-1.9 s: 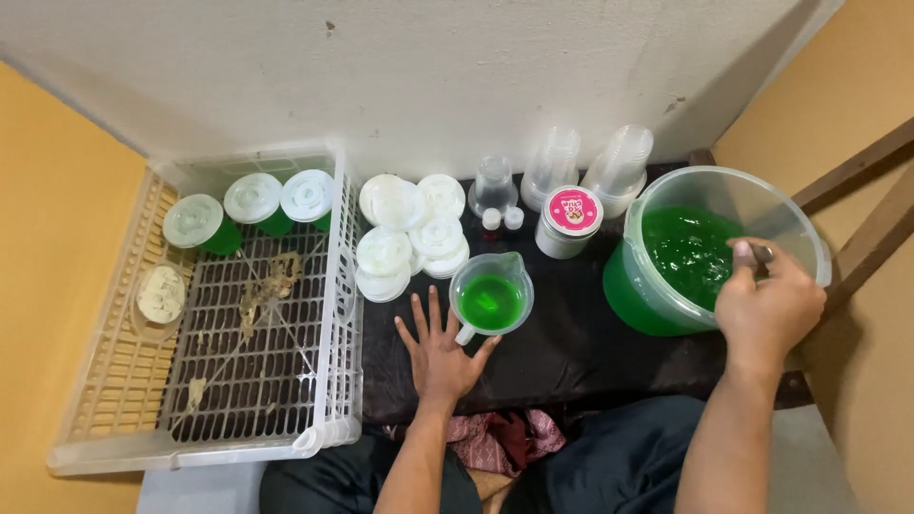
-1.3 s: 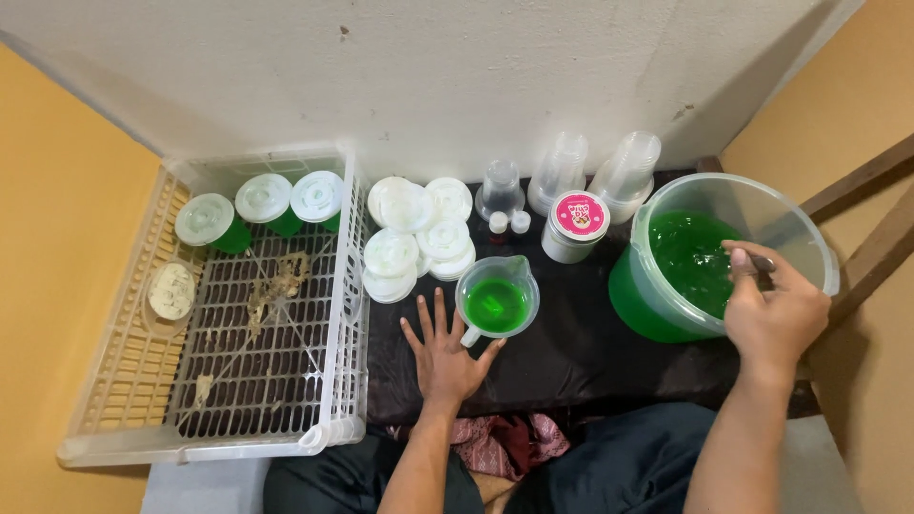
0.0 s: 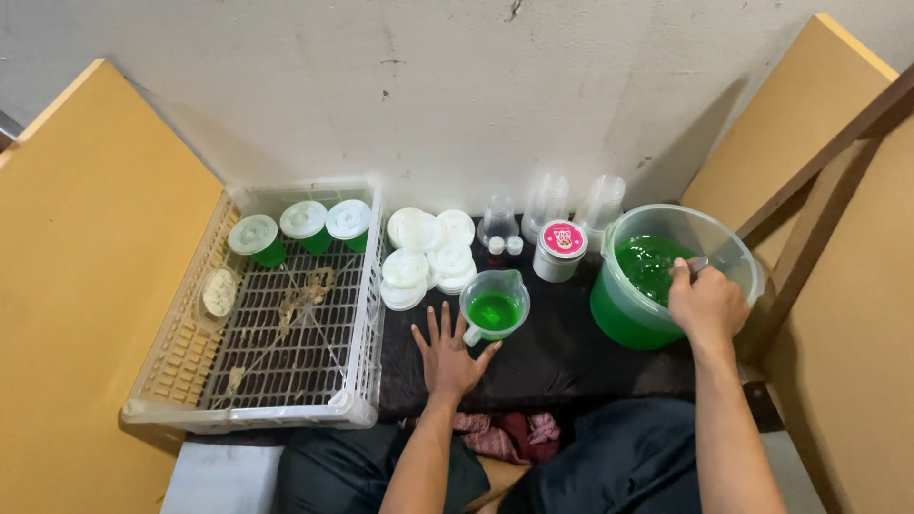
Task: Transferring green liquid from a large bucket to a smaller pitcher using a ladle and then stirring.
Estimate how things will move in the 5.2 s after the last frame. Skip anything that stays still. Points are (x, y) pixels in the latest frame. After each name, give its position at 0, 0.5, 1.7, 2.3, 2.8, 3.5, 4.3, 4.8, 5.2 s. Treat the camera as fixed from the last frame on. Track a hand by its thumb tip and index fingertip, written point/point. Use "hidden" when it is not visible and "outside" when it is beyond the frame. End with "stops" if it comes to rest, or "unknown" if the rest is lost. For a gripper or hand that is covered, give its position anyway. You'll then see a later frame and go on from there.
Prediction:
right hand: (683, 265)/(685, 276) (681, 266)/(681, 279) (674, 270)/(668, 287) (679, 270)/(683, 284) (675, 273)/(679, 282) (669, 269)/(669, 280) (674, 274)/(675, 280) (684, 267)/(678, 279) (679, 268)/(677, 273)

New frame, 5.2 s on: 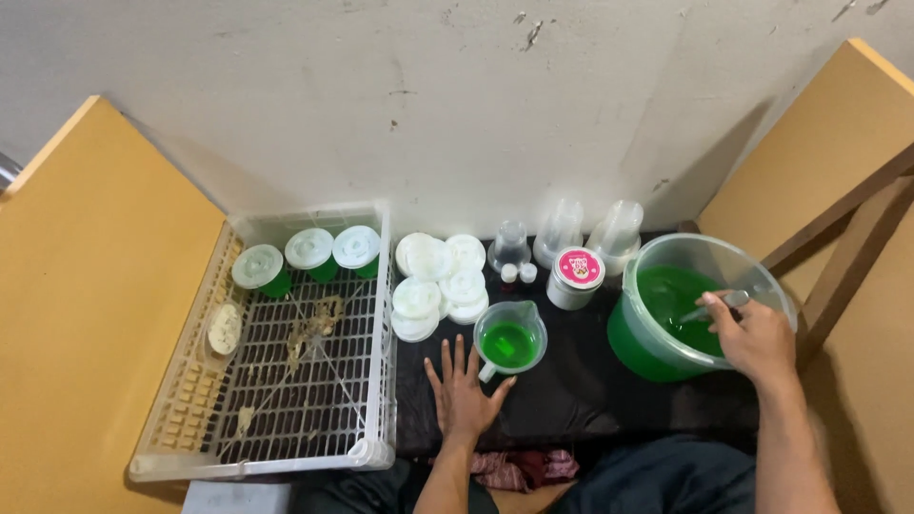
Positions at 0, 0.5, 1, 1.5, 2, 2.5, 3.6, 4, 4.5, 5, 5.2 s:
metal ladle: (707, 310) (723, 299) (722, 302) (712, 307) (725, 300) (722, 302) (736, 301) (728, 302) (729, 306) stops
right hand: (712, 301)/(709, 303) (726, 297)/(720, 314) (726, 294)/(720, 293) (716, 297)/(712, 294) (726, 297)/(721, 313) (715, 298)/(714, 312) (752, 294)/(747, 294) (723, 302)/(737, 321) (735, 299)/(725, 298) (732, 301)/(722, 320) (738, 298)/(732, 293)

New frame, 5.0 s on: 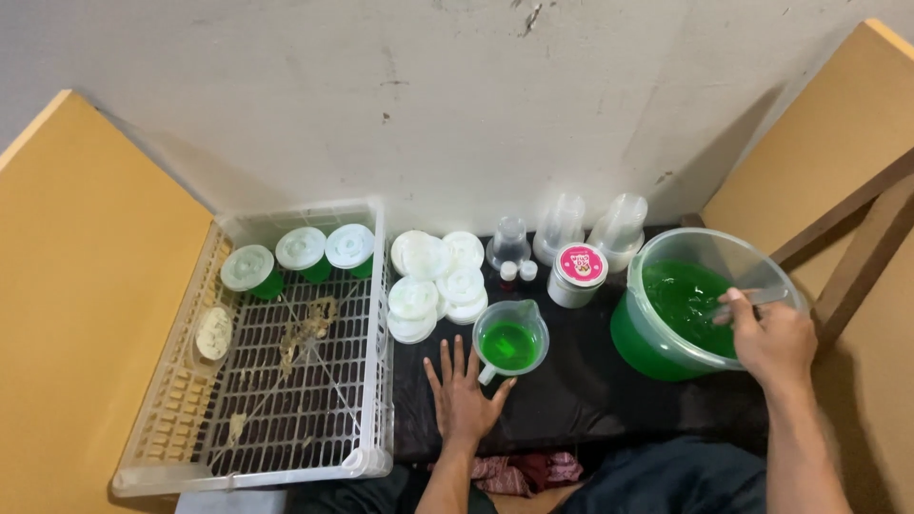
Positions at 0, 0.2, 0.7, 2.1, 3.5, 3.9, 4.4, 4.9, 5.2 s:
metal ladle: (730, 307) (735, 304) (728, 309) (750, 303) (804, 289) (754, 283) (631, 298) (574, 318) (558, 327)
right hand: (737, 296)/(726, 316) (743, 292)/(736, 288) (741, 297)/(730, 314) (787, 291)/(779, 295) (880, 284)/(854, 287) (827, 276)/(800, 281) (678, 287)/(662, 291) (608, 312)/(602, 312) (592, 318)/(580, 322)

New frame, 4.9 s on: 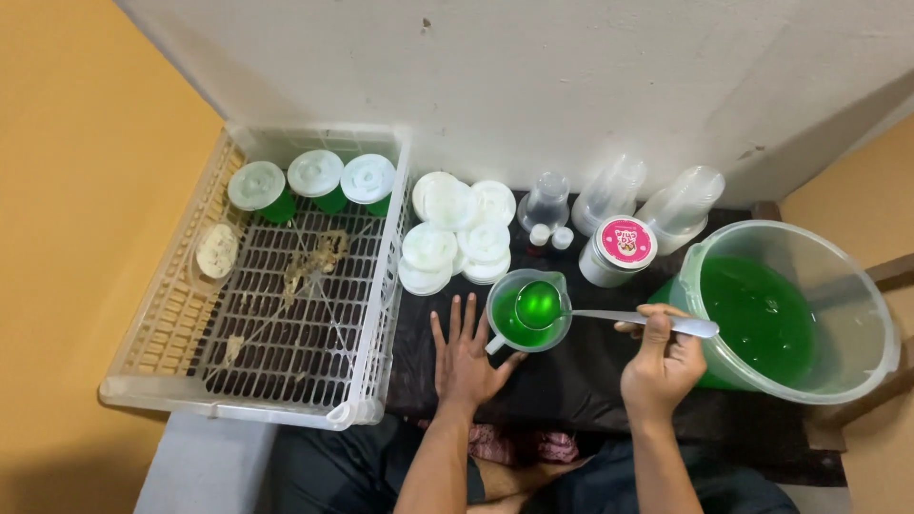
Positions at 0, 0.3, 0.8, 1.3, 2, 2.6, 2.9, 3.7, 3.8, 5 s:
metal ladle: (611, 314) (590, 320) (579, 324) (576, 325) (570, 328) (561, 332) (555, 332) (544, 339) (542, 339) (543, 330)
right hand: (655, 314)/(646, 312) (633, 318)/(616, 318) (615, 321)/(600, 325) (614, 323)/(598, 325) (603, 326)/(591, 329) (574, 339)/(577, 334) (568, 343)/(571, 337) (547, 356)/(554, 344) (544, 361)/(551, 347) (547, 341)/(542, 333)

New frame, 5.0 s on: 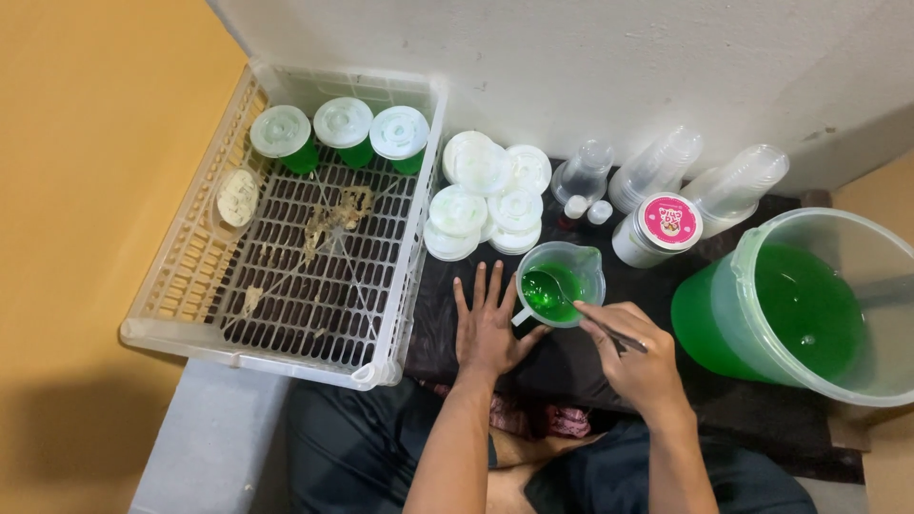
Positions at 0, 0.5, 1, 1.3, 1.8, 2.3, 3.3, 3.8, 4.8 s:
metal ladle: (578, 307) (624, 307) (658, 293) (798, 306) (887, 322) (891, 329) (870, 324) stops
right hand: (581, 319)/(577, 310) (634, 343)/(624, 322) (673, 317)/(676, 300) (893, 347)/(876, 339) outside outside (907, 313)/(881, 319) (905, 313)/(877, 319) (899, 310)/(873, 316)

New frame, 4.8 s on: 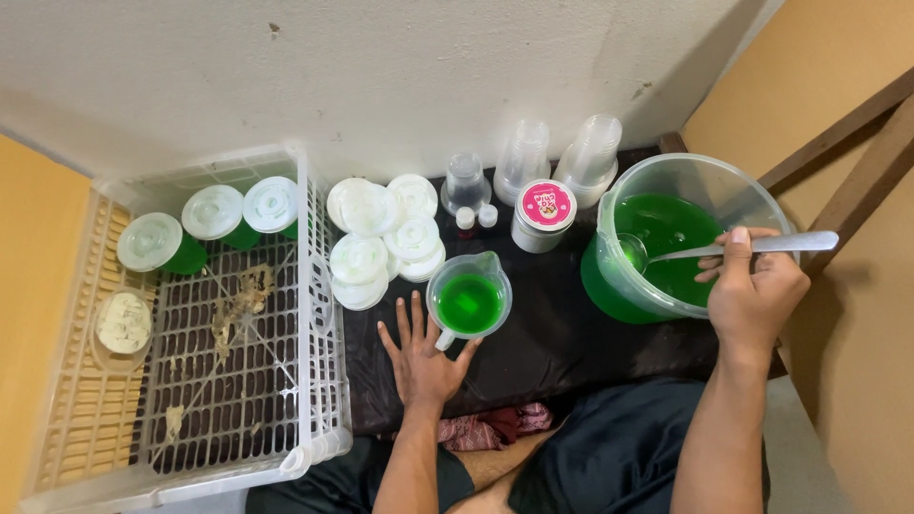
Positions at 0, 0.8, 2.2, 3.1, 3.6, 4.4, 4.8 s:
metal ladle: (721, 248) (734, 251) (627, 237) (516, 296) (507, 306) (504, 307) (500, 308)
right hand: (739, 230)/(724, 242) (775, 234)/(753, 244) (661, 212)/(653, 220) (535, 279)/(528, 288) (527, 292)/(520, 300) (519, 293)/(513, 300) (515, 296)/(510, 303)

